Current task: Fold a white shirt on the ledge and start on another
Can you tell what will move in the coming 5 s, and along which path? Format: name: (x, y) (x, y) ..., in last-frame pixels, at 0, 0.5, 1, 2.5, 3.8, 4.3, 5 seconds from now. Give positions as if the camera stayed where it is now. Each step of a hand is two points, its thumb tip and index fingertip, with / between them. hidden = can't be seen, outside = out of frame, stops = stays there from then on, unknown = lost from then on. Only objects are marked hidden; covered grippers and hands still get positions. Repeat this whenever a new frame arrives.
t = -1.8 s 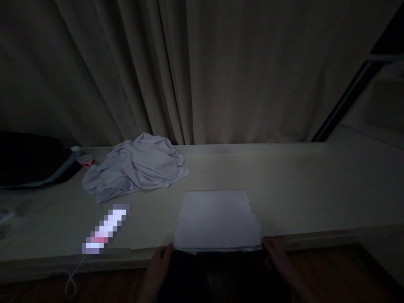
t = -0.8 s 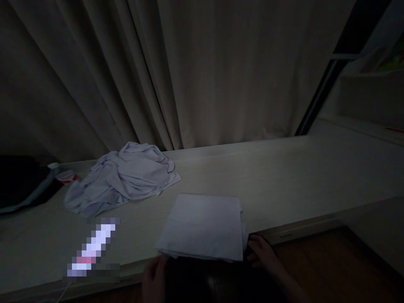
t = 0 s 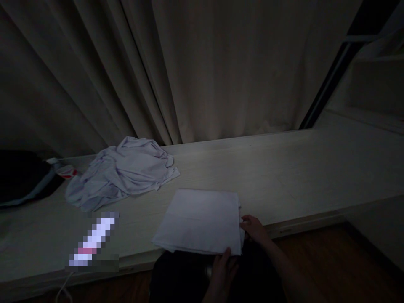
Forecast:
white shirt: (201, 221) (202, 221) (209, 217) (200, 219) (206, 217) stops
left hand: (229, 250)/(228, 249) (230, 245)/(230, 242) (227, 240)/(232, 245) (183, 239)/(185, 241) (164, 241)/(164, 246) (164, 238)/(163, 247) (167, 235)/(166, 239)
right hand: (240, 223)/(241, 221) (239, 219)/(240, 221) (242, 205)/(243, 205) (186, 240)/(186, 241) (189, 249)/(186, 246) (239, 222)/(240, 217) (242, 218)/(243, 217)

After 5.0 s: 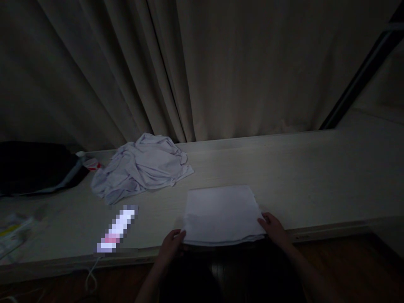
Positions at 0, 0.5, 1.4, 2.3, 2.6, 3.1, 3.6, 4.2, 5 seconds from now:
white shirt: (223, 215) (223, 217) (222, 214) (235, 222) (234, 222) (237, 222) (234, 218) (236, 221) (218, 211)
left hand: (186, 230)/(184, 233) (187, 228)/(186, 232) (185, 231)/(184, 230) (226, 259)/(230, 266) (193, 236)/(193, 232) (194, 225)/(195, 223) (192, 227)/(193, 226) (198, 230)/(197, 234) (196, 241)/(191, 241)
right hand: (260, 219)/(260, 218) (259, 218)/(260, 219) (259, 218)/(259, 214) (236, 264)/(232, 266) (235, 263)/(233, 256) (245, 267)/(238, 258) (244, 261)/(240, 255) unknown

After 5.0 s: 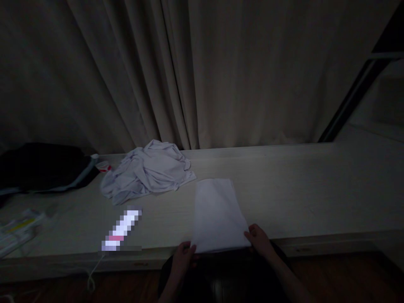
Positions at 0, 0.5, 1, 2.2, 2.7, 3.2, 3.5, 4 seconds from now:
white shirt: (218, 215) (219, 218) (222, 220) (233, 238) (233, 240) (221, 211) (220, 215) (219, 215)
left hand: (196, 244)/(191, 244) (195, 249)/(193, 257) unknown
right hand: (245, 232)/(248, 232) (248, 240)/(250, 244) (254, 247)/(253, 251) (244, 288)/(235, 296) (245, 293)/(237, 294) (248, 234)/(247, 240) (262, 232)/(261, 231) (234, 221)/(235, 208)

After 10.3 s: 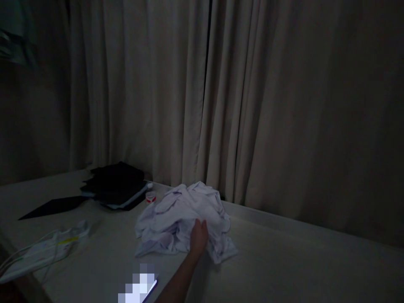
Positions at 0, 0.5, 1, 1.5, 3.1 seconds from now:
white shirt: (201, 223) (251, 296) outside outside outside

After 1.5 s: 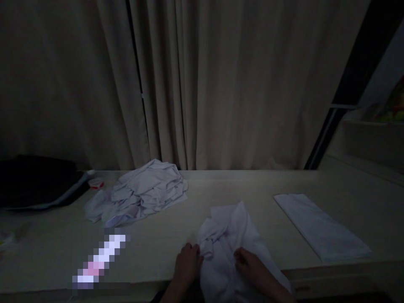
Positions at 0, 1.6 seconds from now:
white shirt: (235, 252) (237, 219)
left hand: (200, 256)/(199, 252) (188, 224)/(191, 224)

